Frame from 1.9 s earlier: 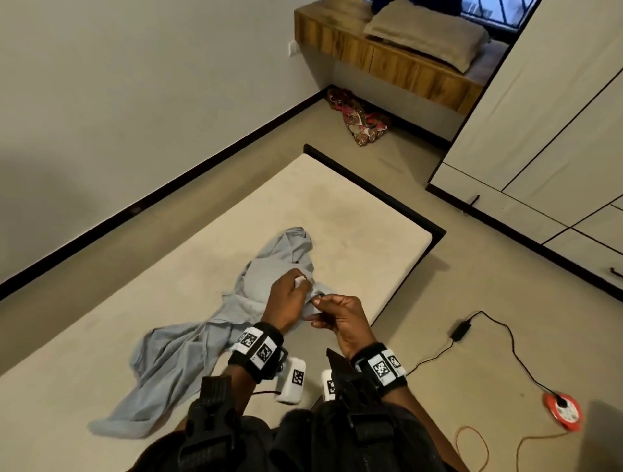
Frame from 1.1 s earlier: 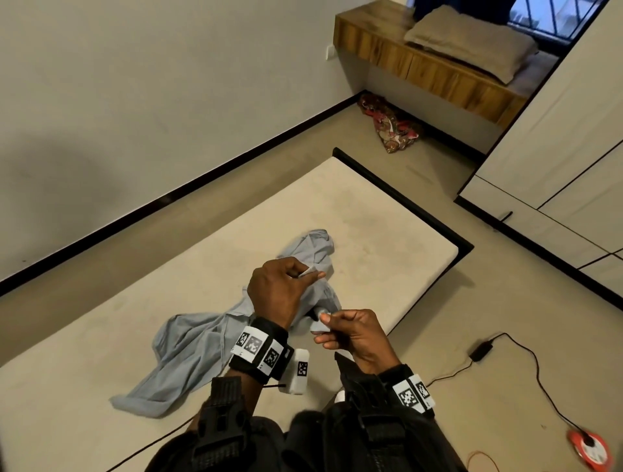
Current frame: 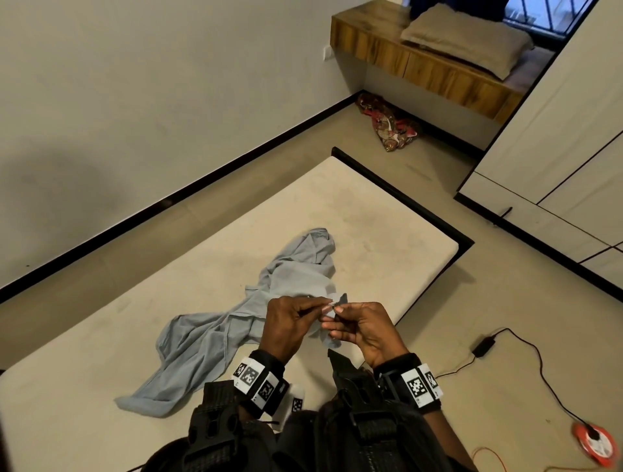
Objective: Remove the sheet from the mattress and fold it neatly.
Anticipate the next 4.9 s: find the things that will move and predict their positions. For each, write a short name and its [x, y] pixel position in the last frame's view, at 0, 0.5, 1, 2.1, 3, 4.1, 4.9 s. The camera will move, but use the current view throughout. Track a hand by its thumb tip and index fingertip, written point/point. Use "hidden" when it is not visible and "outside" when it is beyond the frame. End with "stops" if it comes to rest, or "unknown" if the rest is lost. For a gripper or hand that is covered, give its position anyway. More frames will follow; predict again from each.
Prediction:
light blue-grey bed sheet: [243, 316] [244, 318] [243, 316] [283, 275] [243, 281] [238, 286] [222, 294]
left hand: [325, 308]/[329, 300] [332, 324]/[329, 306] [319, 315]/[320, 301] [281, 188]/[280, 183] [212, 175]/[209, 173] [191, 185]/[185, 177] [87, 173]/[82, 166]
right hand: [336, 311]/[328, 312] [342, 320]/[334, 313] [330, 316]/[323, 311] [332, 269]/[332, 277] [254, 240]/[267, 219] [265, 229]/[269, 232] [327, 264]/[330, 271]

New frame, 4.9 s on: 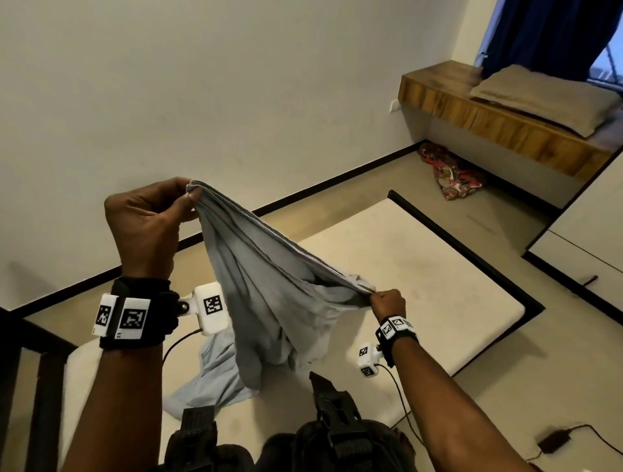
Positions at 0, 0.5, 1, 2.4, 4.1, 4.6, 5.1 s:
light blue-grey bed sheet: [273, 307] [279, 311] [280, 314] [300, 166] outside outside outside
left hand: [198, 186]/[195, 180] [206, 202]/[201, 198] [211, 197]/[206, 194] outside unknown
right hand: [373, 300]/[375, 307] [389, 323]/[390, 325] [404, 355]/[408, 350] outside unknown

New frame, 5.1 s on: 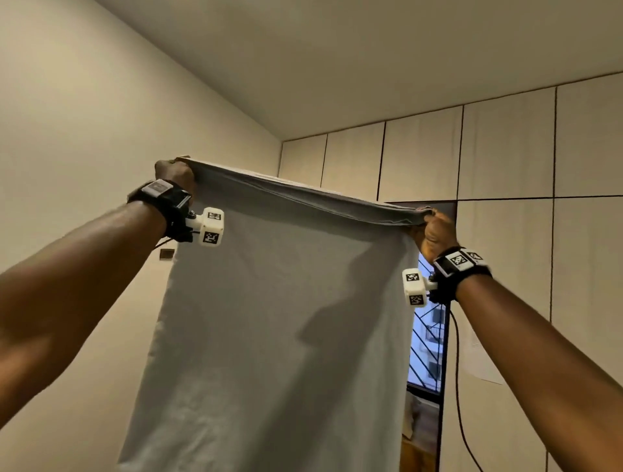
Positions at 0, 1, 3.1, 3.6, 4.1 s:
left hand: [184, 162]/[178, 161] outside outside unknown

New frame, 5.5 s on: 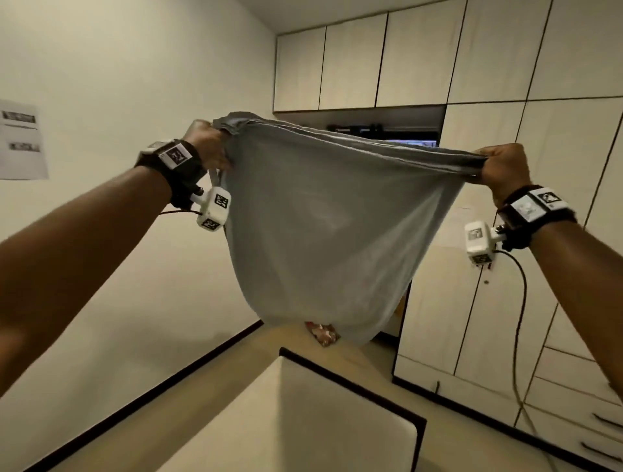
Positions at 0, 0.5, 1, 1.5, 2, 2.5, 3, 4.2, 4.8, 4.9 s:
light blue-grey bed sheet: [326, 224] [330, 334] [336, 334] [352, 240] [348, 281] outside outside outside outside outside
left hand: [229, 136]/[228, 146] [225, 228]/[214, 239] [262, 224]/[248, 233] [279, 156]/[278, 157] [251, 206]/[253, 201] outside outside [258, 411]/[255, 421] [255, 402]/[251, 411] [254, 408]/[251, 416]
right hand: [476, 169]/[465, 159] [501, 251]/[493, 259] [448, 247]/[442, 246] [450, 180]/[443, 175] [506, 234]/[494, 223] outside outside [359, 429]/[363, 431] [362, 416]/[366, 420] [359, 420]/[363, 423]

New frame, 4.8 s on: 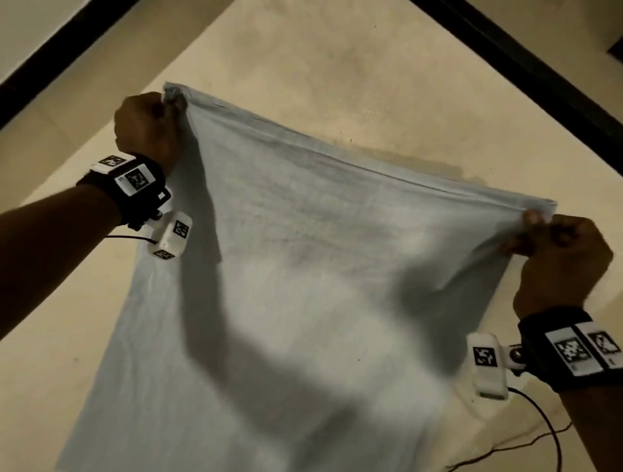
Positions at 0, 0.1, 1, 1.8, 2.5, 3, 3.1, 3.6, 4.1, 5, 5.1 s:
left hand: [173, 100]/[162, 129] [185, 112]/[180, 134] [334, 234]/[330, 191] [256, 176]/[228, 127] [223, 340]/[201, 247] [272, 445]/[273, 329] [252, 457]/[248, 340] outside/[142, 410] outside/[170, 432] outside/[138, 450] outside/[140, 442]
right hand: [530, 213]/[537, 222] [507, 208]/[515, 218] [328, 236]/[355, 202] [394, 220]/[452, 192] [349, 344]/[372, 290] [257, 430]/[287, 345] [246, 460]/[281, 360] outside/[332, 450] outside outside outside

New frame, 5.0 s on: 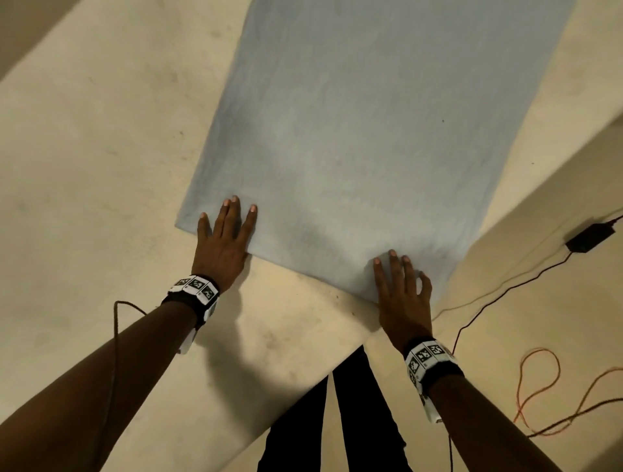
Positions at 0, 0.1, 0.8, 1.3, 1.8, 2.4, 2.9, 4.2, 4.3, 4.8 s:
light blue-grey bed sheet: [360, 131] [360, 131] [382, 59] [360, 87] [247, 217] outside outside [165, 236] [178, 237] [228, 254]
left hand: [240, 245]/[248, 207] [234, 237]/[249, 201] [83, 183]/[100, 48] unknown
right hand: [392, 302]/[381, 262] [402, 299]/[387, 261] outside unknown

